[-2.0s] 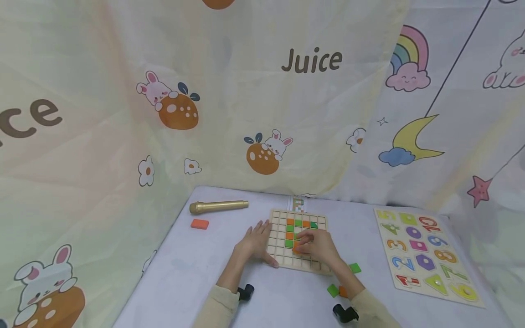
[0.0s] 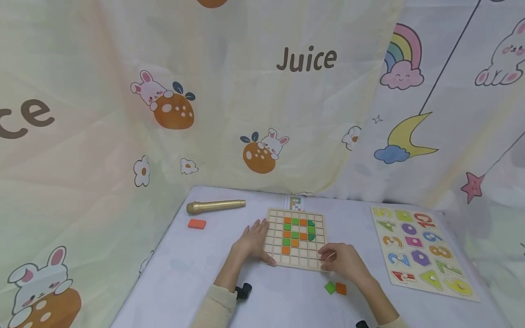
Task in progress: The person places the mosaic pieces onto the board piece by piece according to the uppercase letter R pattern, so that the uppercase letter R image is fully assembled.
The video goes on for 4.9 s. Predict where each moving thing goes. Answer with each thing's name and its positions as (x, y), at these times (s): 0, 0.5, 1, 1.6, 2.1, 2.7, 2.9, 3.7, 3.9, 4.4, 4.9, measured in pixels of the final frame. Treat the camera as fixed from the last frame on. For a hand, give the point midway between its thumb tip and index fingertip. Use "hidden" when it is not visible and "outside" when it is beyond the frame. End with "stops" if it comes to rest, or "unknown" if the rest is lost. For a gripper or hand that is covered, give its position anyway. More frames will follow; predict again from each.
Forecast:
green square mosaic tile: (330, 288) (331, 290) (326, 287) (301, 263) (289, 256) (284, 258) stops
right hand: (323, 264) (328, 284) (322, 279) (303, 256) (291, 250) (289, 256) (290, 256) (341, 264) (349, 272) (352, 271) (355, 267)

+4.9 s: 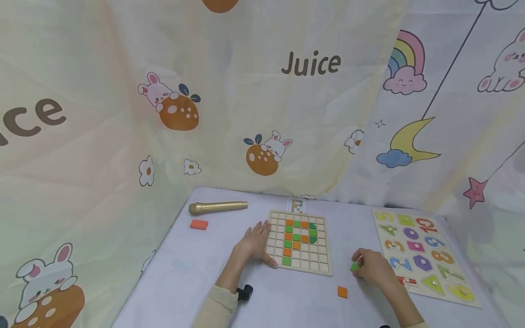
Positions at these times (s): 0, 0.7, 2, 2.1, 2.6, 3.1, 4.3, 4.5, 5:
green square mosaic tile: (355, 268) (333, 248) (307, 251) stops
orange square mosaic tile: (342, 292) (342, 292) (342, 292) (342, 292) (342, 292) (342, 292) (346, 299) (346, 297) (333, 278)
right hand: (356, 270) (335, 253) (310, 247) (309, 247) (309, 251) (319, 264) (349, 300) (348, 298) (336, 275)

